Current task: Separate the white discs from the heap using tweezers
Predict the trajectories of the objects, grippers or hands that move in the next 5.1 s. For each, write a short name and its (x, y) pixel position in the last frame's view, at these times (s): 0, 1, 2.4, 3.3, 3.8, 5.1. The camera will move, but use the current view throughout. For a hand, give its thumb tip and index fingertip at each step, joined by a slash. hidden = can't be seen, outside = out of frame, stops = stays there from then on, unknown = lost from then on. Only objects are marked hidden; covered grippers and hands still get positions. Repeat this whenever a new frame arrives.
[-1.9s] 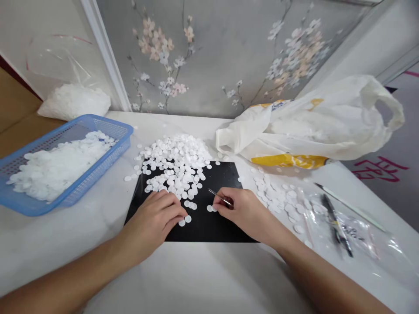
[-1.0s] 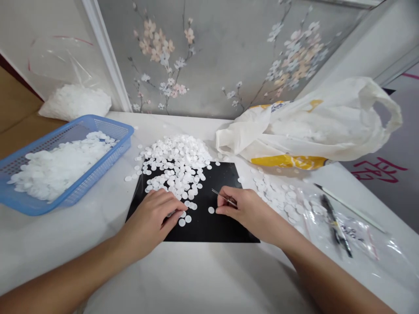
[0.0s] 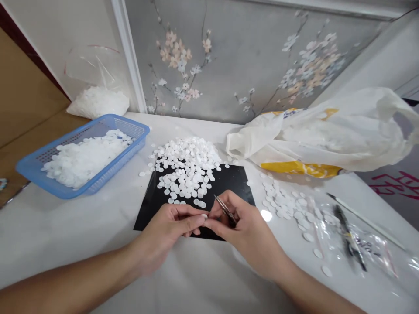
metal tweezer-style snips: (225, 209) (206, 216) (218, 217) (210, 212) (222, 199) (208, 200)
left hand: (209, 217)/(210, 220) (204, 214)/(205, 219) (177, 184)/(179, 189) (182, 212)/(183, 219) (177, 204)/(178, 209) (174, 204)/(171, 209)
right hand: (207, 216)/(215, 216) (213, 218)/(197, 203) (208, 215)/(209, 222) (205, 215)/(204, 220) (216, 201)/(214, 202) (200, 202)/(203, 205)

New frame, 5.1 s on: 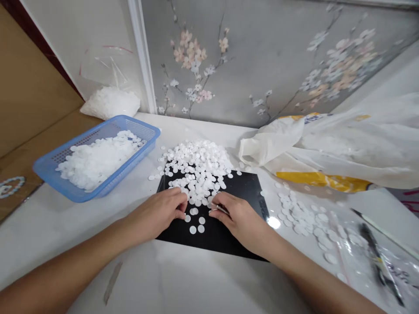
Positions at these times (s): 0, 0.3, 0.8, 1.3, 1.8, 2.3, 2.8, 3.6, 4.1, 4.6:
metal tweezer-style snips: (221, 208) (212, 218) (216, 209) (201, 227) (227, 195) (223, 204) (231, 194) (227, 198) (224, 208) (223, 197)
left hand: (184, 210)/(181, 215) (179, 208)/(182, 208) (188, 218)/(186, 218) (187, 224)/(186, 222) (186, 207)/(180, 204) (195, 211)/(193, 211) (193, 206)/(188, 211) (192, 208)/(191, 209) (186, 208)/(191, 211) (200, 214)/(198, 217)
right hand: (212, 209)/(215, 214) (207, 219)/(200, 223) (214, 218)/(213, 222) (202, 233)/(201, 233) (218, 198)/(217, 202) (217, 210)/(221, 215) (226, 201)/(231, 207) (223, 203)/(223, 209) (222, 209)/(224, 214) (216, 207)/(224, 206)

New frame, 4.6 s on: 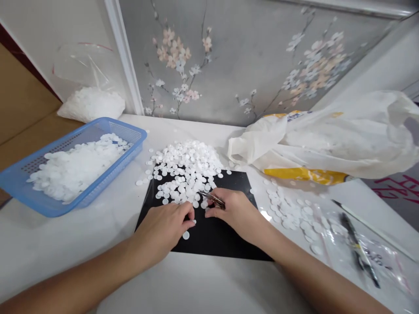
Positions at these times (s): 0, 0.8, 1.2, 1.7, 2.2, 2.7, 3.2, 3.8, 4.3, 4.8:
left hand: (191, 220)/(189, 223) (181, 212)/(196, 209) (178, 206)/(186, 207) (184, 216)/(184, 217) (182, 215)/(183, 219) (184, 219)/(181, 220) (184, 214)/(181, 220) (187, 210)/(193, 209) (185, 212)/(184, 213) (184, 212)/(182, 219)
right hand: (207, 210)/(215, 210) (206, 208)/(209, 214) (208, 212)/(210, 217) (211, 208)/(219, 213) (208, 212)/(216, 215) (208, 213)/(208, 213) (213, 216)/(216, 217) (205, 213)/(210, 216) (208, 206)/(215, 208) (214, 205)/(217, 206)

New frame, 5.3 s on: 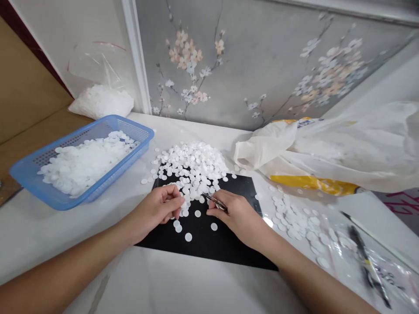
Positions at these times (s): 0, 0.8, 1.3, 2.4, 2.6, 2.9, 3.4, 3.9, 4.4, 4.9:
metal tweezer-style snips: (216, 202) (218, 218) (226, 199) (200, 204) (204, 201) (207, 200) (209, 197) (204, 200) (208, 197) (208, 208)
left hand: (187, 199)/(176, 207) (182, 228)/(183, 227) (178, 230)/(174, 236) (175, 222)/(170, 219) (179, 210)/(173, 216) (187, 207)/(178, 213) (179, 197)/(178, 205) (176, 210)/(176, 214) (185, 205)/(177, 211) (181, 195)/(184, 208)
right hand: (209, 208)/(214, 212) (218, 227)/(219, 230) (220, 211)/(215, 212) (198, 214)/(201, 218) (195, 212)/(204, 217) (192, 217)/(202, 216) (195, 206)/(198, 208) (196, 204)/(196, 209) (201, 206)/(205, 210) (206, 227)/(208, 224)

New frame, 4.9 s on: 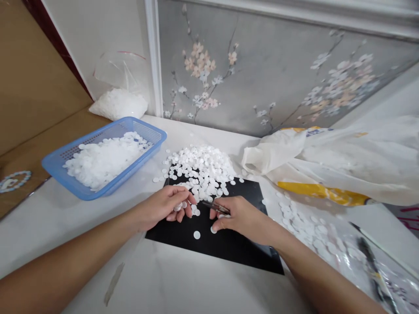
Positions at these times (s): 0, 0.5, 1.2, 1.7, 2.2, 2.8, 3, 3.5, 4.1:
metal tweezer-style snips: (217, 208) (215, 215) (205, 226) (219, 196) (218, 196) (202, 223) (209, 204) (209, 201) (226, 185)
small white disc: (196, 235) (196, 235) (197, 235) (208, 212) hidden hidden hidden hidden hidden
handful of white discs: (179, 206) hidden hidden hidden hidden hidden (174, 194) hidden hidden
left hand: (193, 192)/(194, 205) (196, 214)/(197, 217) (189, 191)/(176, 197) (194, 207)/(192, 214) (197, 195)/(189, 206) (194, 193)/(192, 197) (183, 176)/(174, 190) (183, 195)/(181, 199) (196, 211)/(191, 215)
right hand: (215, 225)/(216, 222) (218, 231)/(219, 228) (198, 237)/(199, 236) (205, 202)/(208, 207) (205, 206)/(204, 207) (201, 231)/(204, 234) (203, 211)/(204, 214) (199, 204)/(202, 212) (210, 189)/(214, 196)

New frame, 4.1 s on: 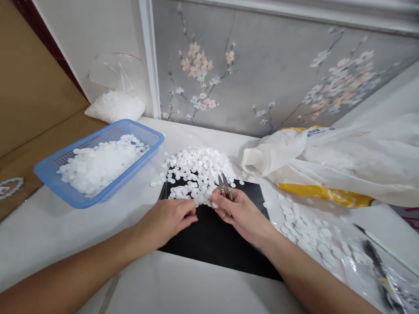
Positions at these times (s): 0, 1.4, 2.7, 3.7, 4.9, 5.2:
metal tweezer-style snips: (226, 189) (222, 198) (218, 196) outside (225, 203) (221, 196)
left hand: (195, 216)/(190, 221) (188, 210)/(182, 209) (188, 212)/(186, 218) (194, 213)/(190, 212) (195, 204)/(189, 208) (197, 204)/(204, 220)
right hand: (210, 194)/(214, 201) (213, 208)/(215, 206) (206, 205)/(210, 207) outside (207, 208)/(207, 211) (199, 198)/(207, 211)

